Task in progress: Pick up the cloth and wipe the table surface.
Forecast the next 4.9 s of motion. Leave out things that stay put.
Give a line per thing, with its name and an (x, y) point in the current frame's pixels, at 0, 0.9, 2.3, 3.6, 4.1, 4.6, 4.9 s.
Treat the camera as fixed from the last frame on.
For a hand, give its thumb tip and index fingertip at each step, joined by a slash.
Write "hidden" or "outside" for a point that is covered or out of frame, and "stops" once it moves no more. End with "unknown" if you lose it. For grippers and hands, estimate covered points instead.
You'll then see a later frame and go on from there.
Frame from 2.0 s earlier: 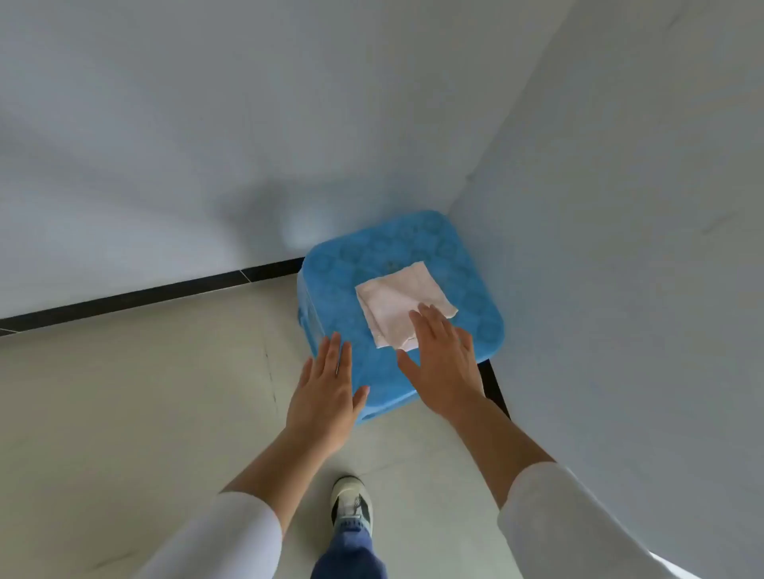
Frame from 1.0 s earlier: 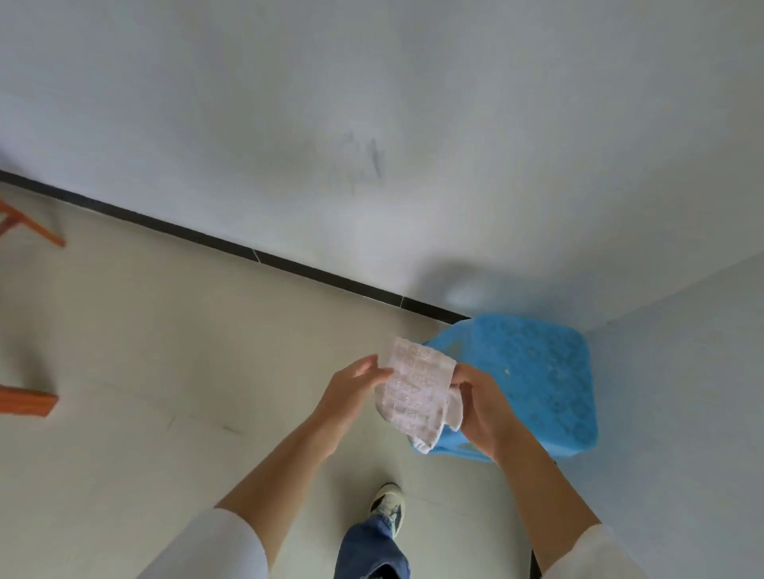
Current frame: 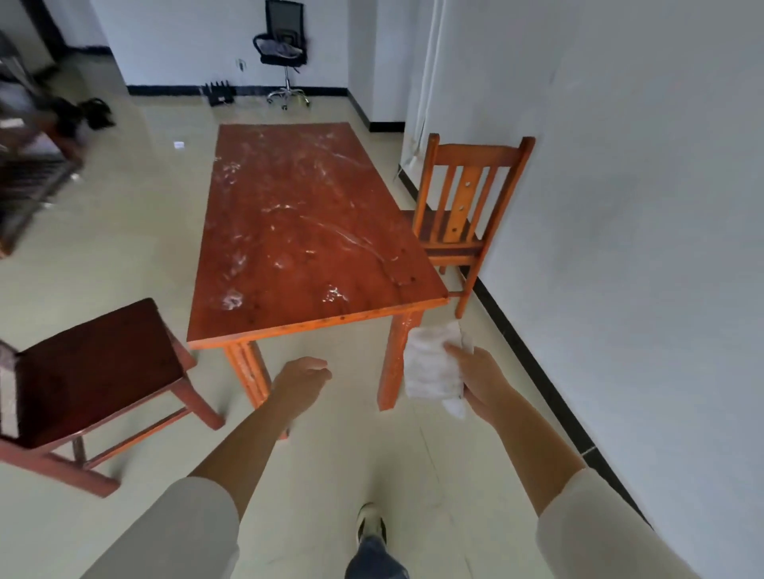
white cloth: (434, 363) (365, 189) (363, 208) (404, 234) (303, 265) (311, 295) (287, 275)
left hand: (329, 372)/(330, 366) (256, 234)/(238, 225) (260, 245)/(224, 254) (247, 261)/(208, 259) (201, 293)/(195, 284) (195, 296)/(194, 288) (195, 293)/(191, 286)
right hand: (439, 344)/(437, 346) (366, 189)/(370, 195) (355, 213)/(358, 199) (395, 231)/(397, 227) (310, 268)/(303, 254) (309, 310)/(304, 284) (292, 269)/(287, 260)

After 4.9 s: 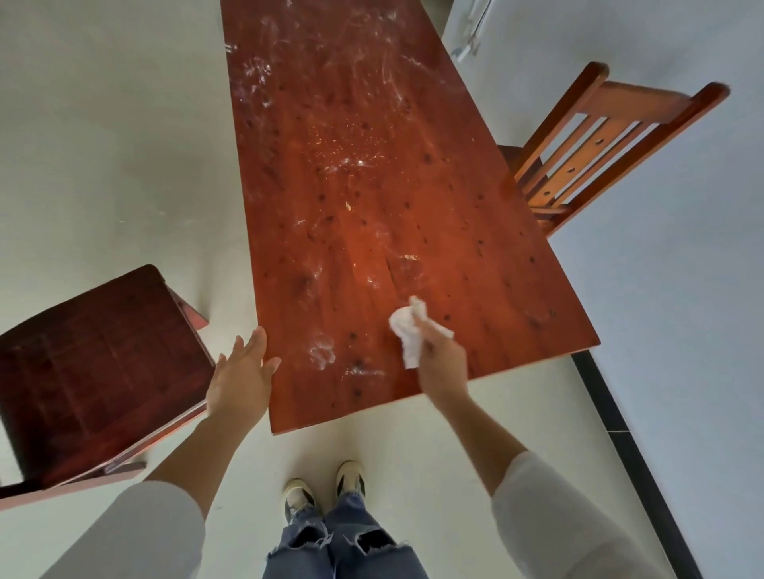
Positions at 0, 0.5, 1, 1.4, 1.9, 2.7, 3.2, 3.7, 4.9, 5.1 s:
white cloth: (414, 331) (277, 414) (387, 309) (292, 383) (294, 383) (314, 266) (275, 275) (340, 302) (449, 219) (429, 208)
left hand: (275, 352)/(260, 329) (261, 351)/(262, 327) (263, 350)/(260, 327) (254, 346)/(259, 314) (242, 353)/(258, 317) (248, 236)/(248, 208) (253, 231)/(252, 203) (255, 231)/(251, 204) (297, 136)/(295, 126) (307, 131)/(306, 108)
right hand: (425, 325)/(411, 304) (305, 435)/(255, 414) (385, 335)/(376, 294) (315, 385)/(273, 369) (308, 386)/(284, 367) (313, 280)/(307, 253) (271, 306)/(256, 269) (316, 339)/(320, 294) (460, 228)/(466, 217) (413, 215)/(425, 205)

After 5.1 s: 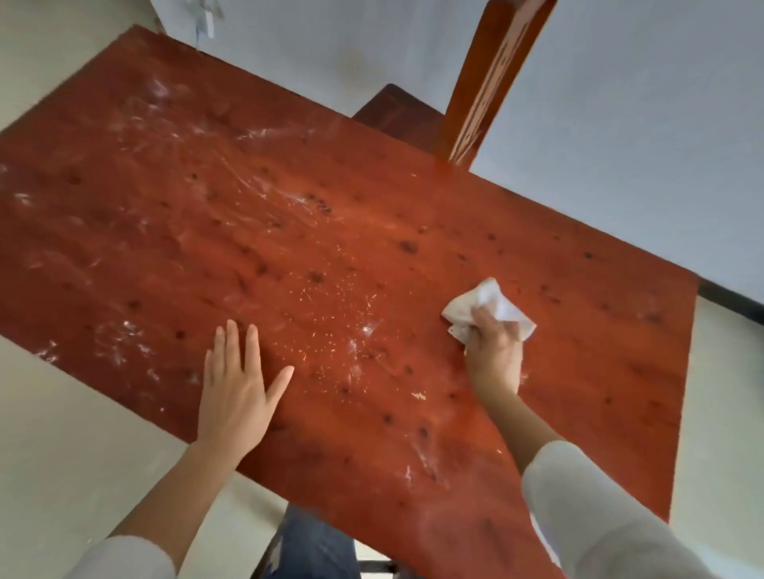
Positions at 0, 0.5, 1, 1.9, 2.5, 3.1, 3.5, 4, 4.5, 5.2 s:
white cloth: (487, 312) (478, 275) (361, 298) (488, 396) (397, 389) (310, 437) (453, 538) (256, 376) (284, 354) (392, 322)
left hand: (287, 364)/(243, 331) (285, 350)/(241, 333) (290, 347)/(244, 334) (248, 392)/(254, 315) (261, 387)/(255, 315) (262, 386)/(258, 316) (143, 375)/(117, 313) (92, 367)/(45, 319) (102, 362)/(47, 316) (109, 357)/(49, 313)
right hand: (483, 336)/(474, 309) (489, 282)/(481, 264) (386, 307)/(364, 289) (496, 429)/(503, 396) (415, 420)/(423, 385) (300, 465)/(299, 420) (428, 571)/(446, 520) (274, 405)/(277, 370) (265, 379)/(273, 343) (371, 342)/(385, 315)

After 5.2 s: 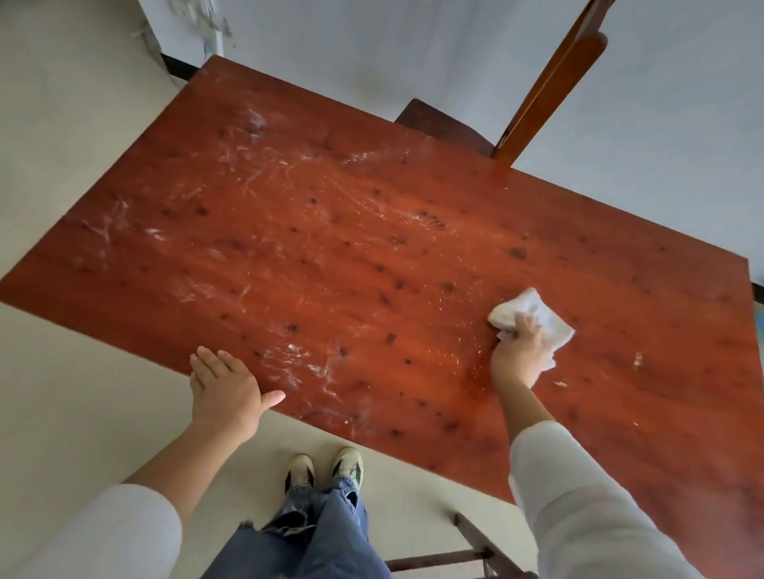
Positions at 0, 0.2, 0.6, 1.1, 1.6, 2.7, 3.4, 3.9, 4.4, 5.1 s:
white cloth: (531, 322) (380, 311) (492, 319) (268, 330) (428, 441) (261, 359) (185, 325) (173, 288) (215, 278) (307, 285)
left hand: (280, 384)/(214, 349) (281, 384)/(213, 349) (266, 379)/(213, 341) (179, 351)/(131, 302) (170, 353)/(129, 303) (146, 343)/(135, 306) (33, 284)/(31, 242) (10, 234)/(35, 239) (28, 242)/(45, 237) (121, 195)/(118, 169)
right hand: (516, 342)/(518, 318) (380, 336)/(368, 303) (515, 338)/(509, 305) (271, 357)/(256, 323) (397, 471)/(415, 437) (257, 411)/(265, 360) (169, 376)/(188, 330) (172, 317)/(195, 287) (198, 319)/(216, 280) (284, 294)/(320, 281)

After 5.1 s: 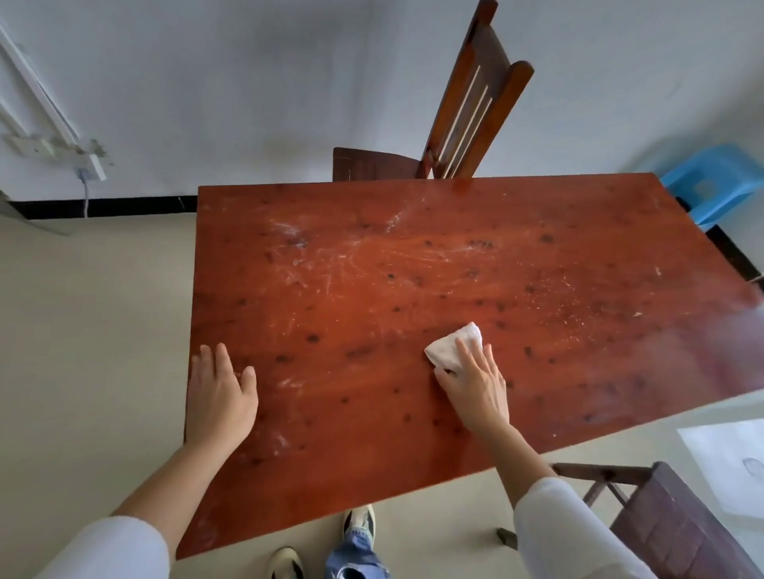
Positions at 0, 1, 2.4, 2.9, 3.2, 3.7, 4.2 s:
white cloth: (454, 347) (371, 309) (329, 280) (491, 337) (454, 353) (486, 377) (398, 392)
left hand: (247, 365)/(216, 342) (284, 329)/(250, 322) (198, 323)/(189, 318) (222, 334)/(189, 308) (227, 333)/(192, 306) (231, 335)/(192, 307) (234, 335)/(192, 309)
right hand: (443, 365)/(458, 338) (395, 329)/(374, 301) (352, 308)/(332, 276) (486, 350)/(484, 336) (444, 390)/(456, 360) (491, 393)/(498, 367) (400, 423)/(401, 388)

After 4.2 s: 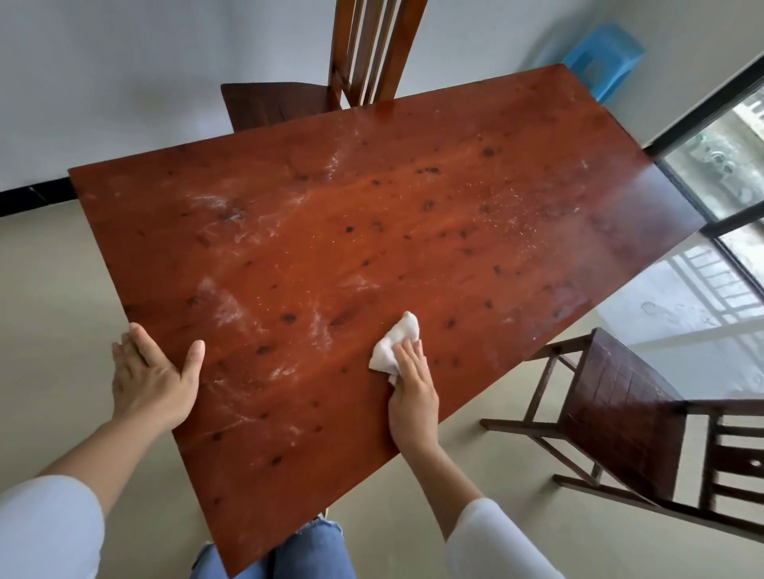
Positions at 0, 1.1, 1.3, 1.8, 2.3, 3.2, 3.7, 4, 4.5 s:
white cloth: (395, 345) (342, 284) (395, 277) (121, 432) (227, 429) (207, 479) (327, 375) (178, 368) (256, 299)
left hand: (200, 342)/(132, 327) (200, 341)/(131, 325) (201, 342)/(133, 324) (136, 352)/(138, 318) (159, 372)/(134, 318) (166, 379)/(133, 319) (171, 373)/(138, 313) (146, 371)/(137, 318) (125, 254)/(102, 209)
right hand: (406, 374)/(397, 340) (357, 300)/(350, 266) (404, 305)/(401, 271) (159, 453)/(138, 408) (228, 467)/(226, 427) (228, 492)/(225, 451) (325, 405)/(324, 373) (199, 370)/(181, 348) (258, 340)/(262, 301)

